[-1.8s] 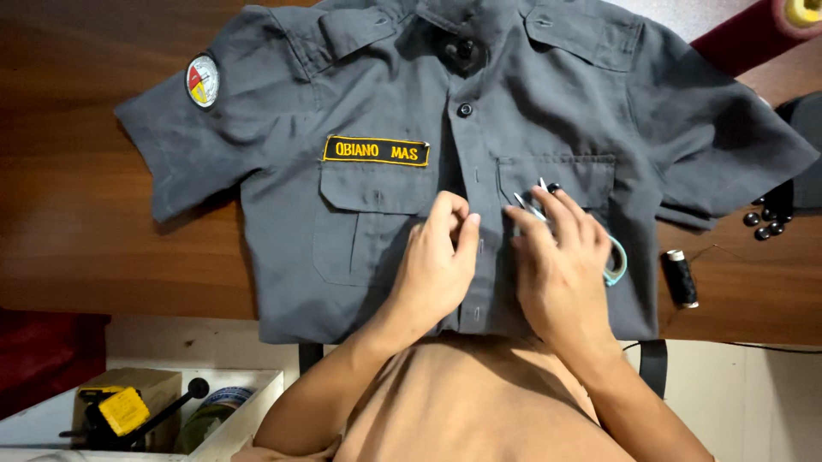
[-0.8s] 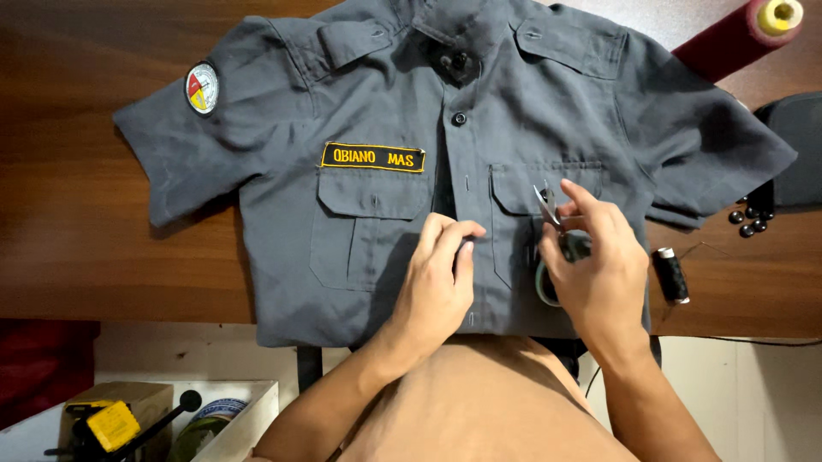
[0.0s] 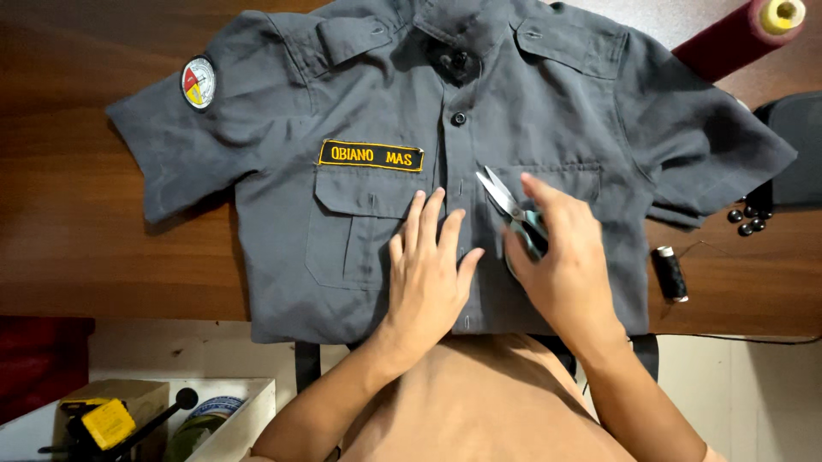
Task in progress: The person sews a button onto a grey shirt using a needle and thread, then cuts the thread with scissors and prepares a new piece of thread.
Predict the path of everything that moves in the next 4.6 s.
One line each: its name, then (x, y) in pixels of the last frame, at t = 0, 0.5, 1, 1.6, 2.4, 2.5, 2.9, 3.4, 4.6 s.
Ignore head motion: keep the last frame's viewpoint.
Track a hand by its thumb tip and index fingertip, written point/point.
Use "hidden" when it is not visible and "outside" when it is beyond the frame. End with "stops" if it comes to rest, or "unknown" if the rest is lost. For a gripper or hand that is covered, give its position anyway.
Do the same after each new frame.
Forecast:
light blue scissors: (519, 219) (532, 223) (529, 203) (551, 191) stops
small black thread spool: (670, 275) (670, 275) (670, 275) (670, 275) (675, 271) (666, 256) (671, 223) stops
length of black thread: hidden hidden hidden hidden (699, 242) (694, 245) (675, 256) (696, 276) (685, 252)
left hand: (479, 253)/(458, 208) (468, 251)/(454, 201) (465, 233)/(449, 180) (624, 290)/(645, 270) (679, 279)/(695, 248) (671, 267)/(681, 240) (728, 290)/(731, 274) (709, 283)/(702, 280) (669, 226)/(678, 208)
right hand: (506, 235)/(528, 180) (520, 251)/(548, 201) (513, 239)/(552, 191) (750, 294)/(756, 272) (715, 270)/(713, 270) (725, 270)/(717, 269) (716, 275)/(699, 273) (697, 273)/(683, 274) (691, 285)/(703, 269)

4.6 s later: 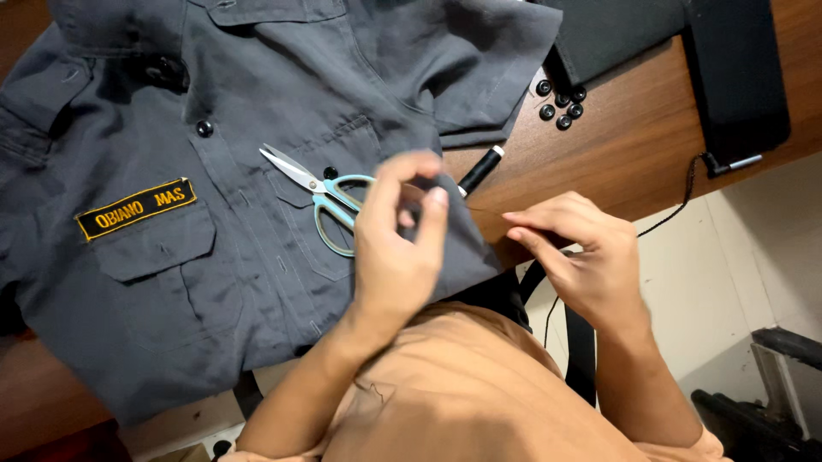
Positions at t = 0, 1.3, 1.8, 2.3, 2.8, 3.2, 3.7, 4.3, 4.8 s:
sewing needle: hidden hidden hidden hidden hidden hidden (525, 175) (488, 188) (479, 195)
length of black thread: (479, 209) hidden hidden hidden hidden (473, 199) (488, 196) (485, 175) (474, 187)
left hand: (441, 194)/(440, 172) (506, 232)/(506, 229) (562, 312)/(560, 306) (518, 239)/(525, 215) (473, 219)/(475, 217) (457, 223)/(458, 212) (449, 221)/(445, 201) (473, 208)/(470, 196) (462, 208)/(457, 201)
right hand: (510, 234)/(513, 215) (548, 227)/(553, 216) (619, 201)/(623, 201) (544, 223)/(559, 198) (497, 225)/(507, 204) (494, 177)/(501, 180) (535, 172)/(523, 178) (515, 178)/(491, 191) (500, 184)/(481, 194)

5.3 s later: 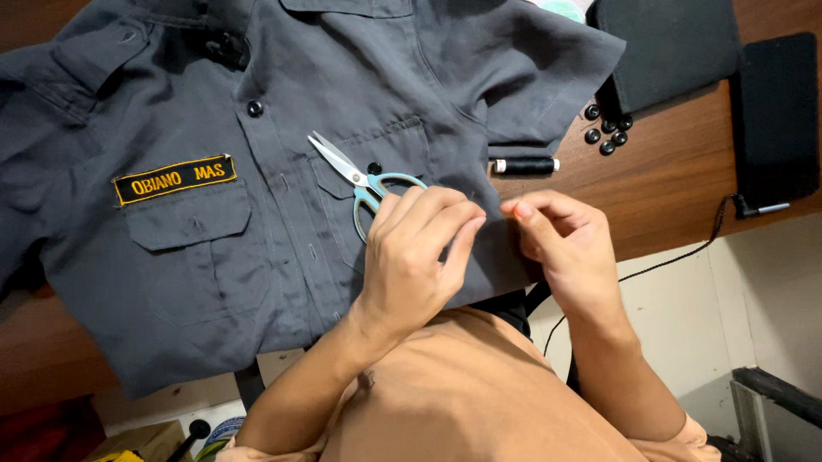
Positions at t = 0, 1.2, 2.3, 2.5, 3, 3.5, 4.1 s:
sewing needle: (503, 209) (473, 200) (473, 212) stops
length of black thread: (493, 209) (469, 206) (471, 214) stops
left hand: (480, 222)/(477, 215) (457, 220)/(450, 188) (465, 224)/(456, 214) (465, 224)/(458, 217) stops
right hand: (525, 205)/(515, 207) (480, 201)/(484, 195) (480, 211)/(485, 205) stops

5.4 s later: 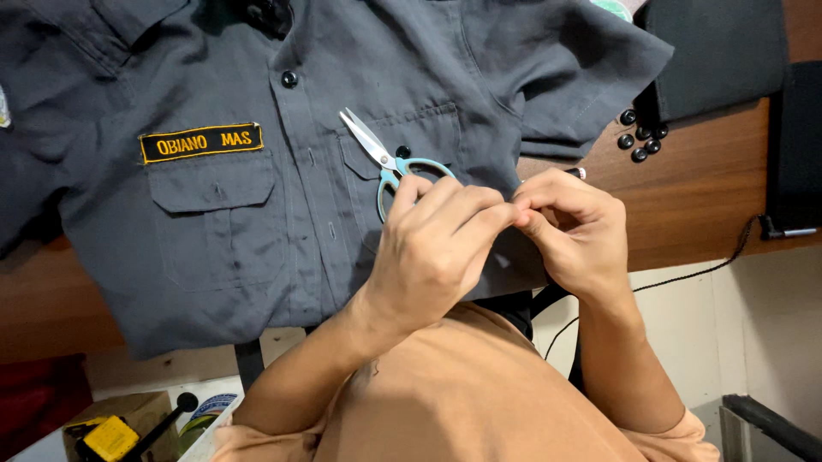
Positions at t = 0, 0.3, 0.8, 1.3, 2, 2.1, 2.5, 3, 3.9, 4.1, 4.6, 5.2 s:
small black thread spool: (573, 173) (573, 173) (573, 173) (573, 173) (573, 173) (573, 173) (573, 173) (573, 173) (573, 173) (573, 173) (573, 173) (504, 139)
length of black thread: hidden hidden hidden hidden (435, 175) (374, 178) (353, 173) (361, 174) (377, 176) (374, 174) hidden hidden
left hand: (498, 223)/(512, 206) (493, 210)/(494, 202) (437, 160)/(444, 159) (404, 173)/(401, 164) (370, 178)/(370, 172) (352, 173)/(350, 168) (300, 168)/(300, 164) (404, 180)/(406, 146) (353, 180)/(352, 183) (330, 176)/(327, 180) (432, 211)/(429, 167) (445, 194)/(437, 193)
right hand: (512, 211)/(516, 211) (505, 212)/(515, 200) (561, 164)/(573, 162) (553, 149)/(554, 137) (590, 125)/(609, 126) (583, 127)/(599, 129) (580, 133)/(595, 139) (536, 158)/(555, 154) (571, 134)/(594, 142) (572, 130)/(594, 137) (522, 163)/(547, 161) (508, 174)/(521, 127)

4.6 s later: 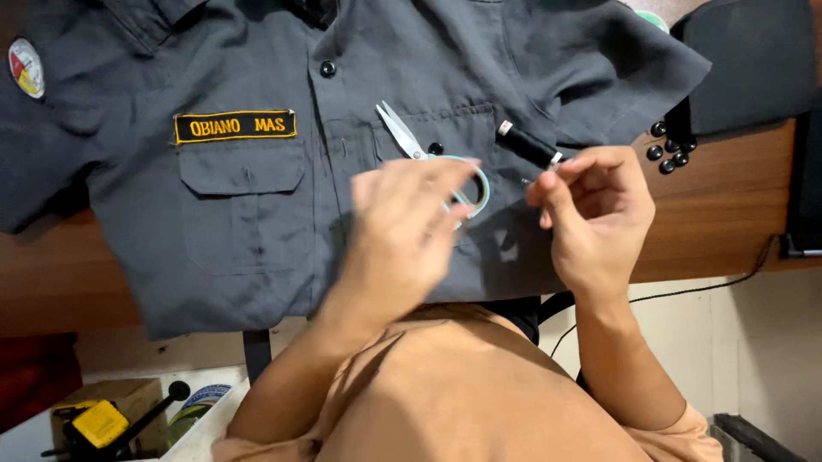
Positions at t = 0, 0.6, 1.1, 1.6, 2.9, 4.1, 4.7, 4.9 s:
light blue scissors: (423, 160) (423, 160) (423, 160) (423, 160) (505, 289) (549, 316) (545, 299) (550, 300)
small black thread spool: (530, 145) (533, 147) (588, 179) (622, 181) (606, 206) stops
sewing needle: hidden hidden hidden hidden (284, 149) (314, 230) (319, 221) hidden
length of black thread: hidden hidden (451, 169) (404, 173) (382, 201) (413, 250) (410, 244) (407, 263)
left hand: (461, 210)/(464, 166) (475, 195)/(468, 192) (361, 137)/(365, 137) (268, 132)/(266, 135) (277, 155)/(279, 167) (307, 230)/(308, 233) (312, 222)/(316, 227) (305, 220)/(308, 225)
right hand: (547, 171)/(571, 170) (531, 181)/(549, 136) (596, 193)/(601, 153) (626, 193)/(634, 169) (525, 316)/(536, 279) (576, 313)/(543, 327) (565, 291)/(550, 314) (581, 293)/(553, 327)

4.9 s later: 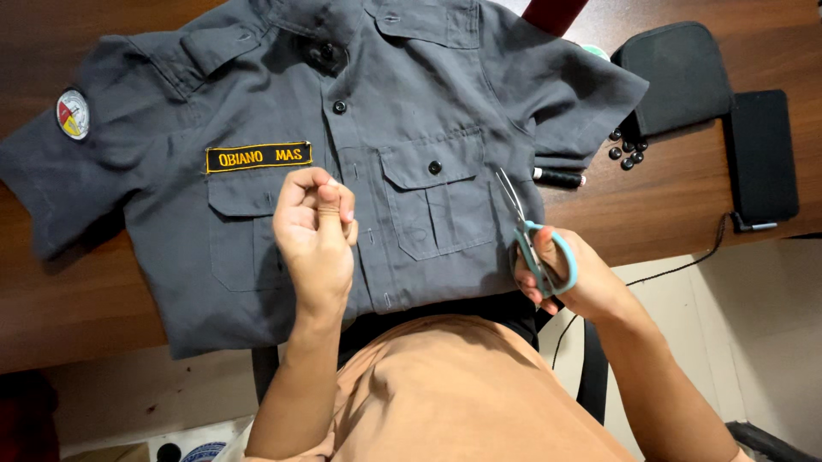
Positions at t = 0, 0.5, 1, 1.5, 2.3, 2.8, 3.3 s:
light blue scissors: (524, 230) (518, 214) (513, 197) (516, 159) (493, 101) stops
left hand: (331, 180)/(332, 186) (317, 186)/(318, 189) (318, 189)/(320, 195) (308, 184)/(311, 189) (368, 213)/(369, 220) (381, 231)/(374, 231) (359, 232)/(354, 229)
right hand: (547, 226)/(533, 273) (544, 208)/(531, 263) (541, 192)/(525, 246) (515, 184)/(531, 168) (520, 120)/(515, 112) (468, 171)/(486, 163) (497, 161)/(504, 167)

